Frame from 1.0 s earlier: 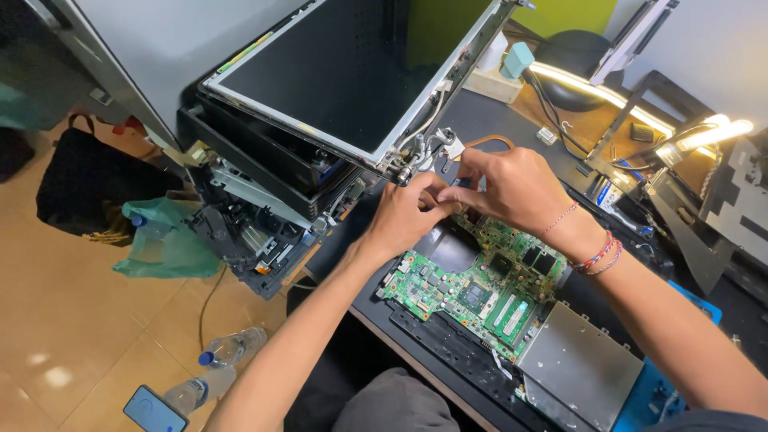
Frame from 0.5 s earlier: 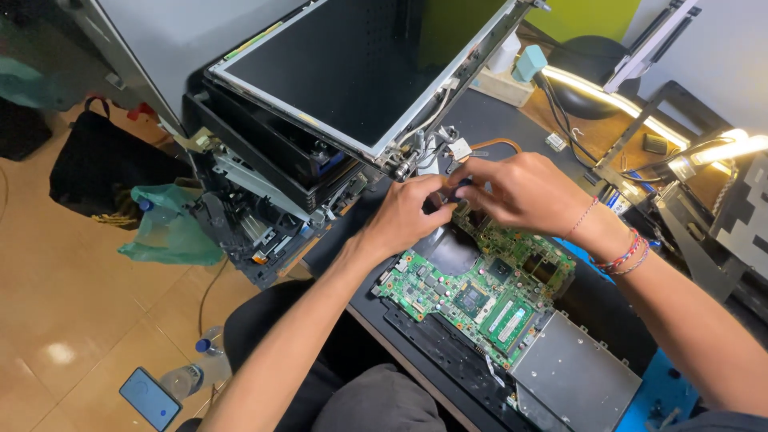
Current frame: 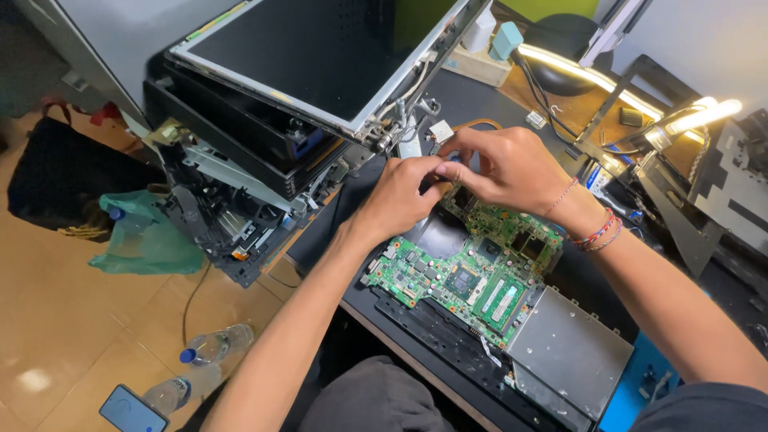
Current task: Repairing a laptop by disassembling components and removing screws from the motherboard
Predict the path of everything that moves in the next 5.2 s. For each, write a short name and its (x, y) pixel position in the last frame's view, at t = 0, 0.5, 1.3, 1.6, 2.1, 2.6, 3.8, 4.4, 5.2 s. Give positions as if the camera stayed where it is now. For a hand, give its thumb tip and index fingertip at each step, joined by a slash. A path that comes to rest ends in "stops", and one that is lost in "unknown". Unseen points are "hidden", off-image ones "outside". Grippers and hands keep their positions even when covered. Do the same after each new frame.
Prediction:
small blue-handled screwdriver: (445, 170) (430, 171) hidden hidden (451, 161) (443, 165) (444, 179) (440, 183) (431, 184)
left hand: (446, 183)/(445, 181) (435, 194)/(425, 186) (431, 160)/(435, 136) (432, 158)/(433, 137) (452, 173)/(446, 142) (449, 181)/(446, 149) (423, 196)/(436, 187) (425, 212)/(433, 186) (438, 201)/(440, 181)
right hand: (436, 170)/(444, 159) (412, 183)/(447, 173) (461, 168)/(494, 150) (427, 170)/(439, 151) (475, 183)/(494, 141) (485, 179)/(506, 134) (448, 171)/(442, 163) (442, 174)/(434, 166) (425, 189)/(444, 183)

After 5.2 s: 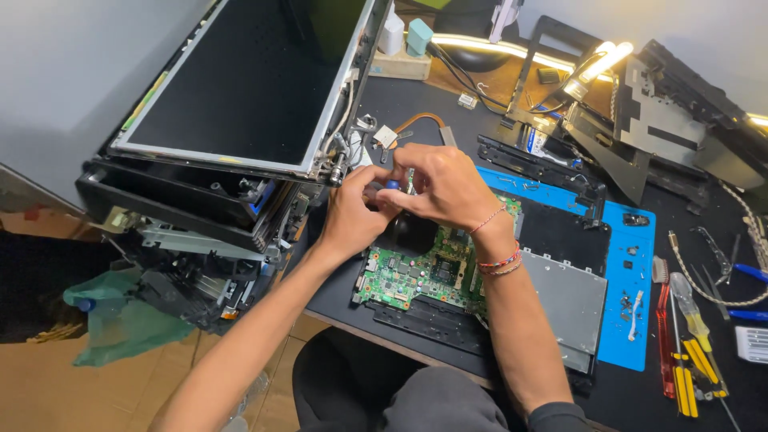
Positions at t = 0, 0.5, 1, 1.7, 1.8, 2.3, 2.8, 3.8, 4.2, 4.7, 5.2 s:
small blue-handled screwdriver: (391, 187) (382, 180) (375, 188) (380, 182) (379, 183) hidden hidden hidden (400, 175) (396, 176) (392, 178)
left hand: (403, 200)/(398, 181) (393, 191)/(384, 184) (388, 189)/(389, 186) (395, 191)/(389, 187) (392, 188)/(395, 190) (399, 191)/(392, 185) (403, 190)/(408, 179) (403, 186)/(394, 181) (393, 191)/(397, 195) stops
right hand: (387, 194)/(402, 184) (388, 178)/(376, 160) (373, 188)/(387, 185) (375, 182)/(373, 178) (372, 189)/(379, 177) (383, 178)/(377, 174) (385, 178)/(388, 171) (394, 175)/(391, 173) (389, 185)/(404, 172) (387, 178)/(382, 171) (381, 185)/(393, 172)

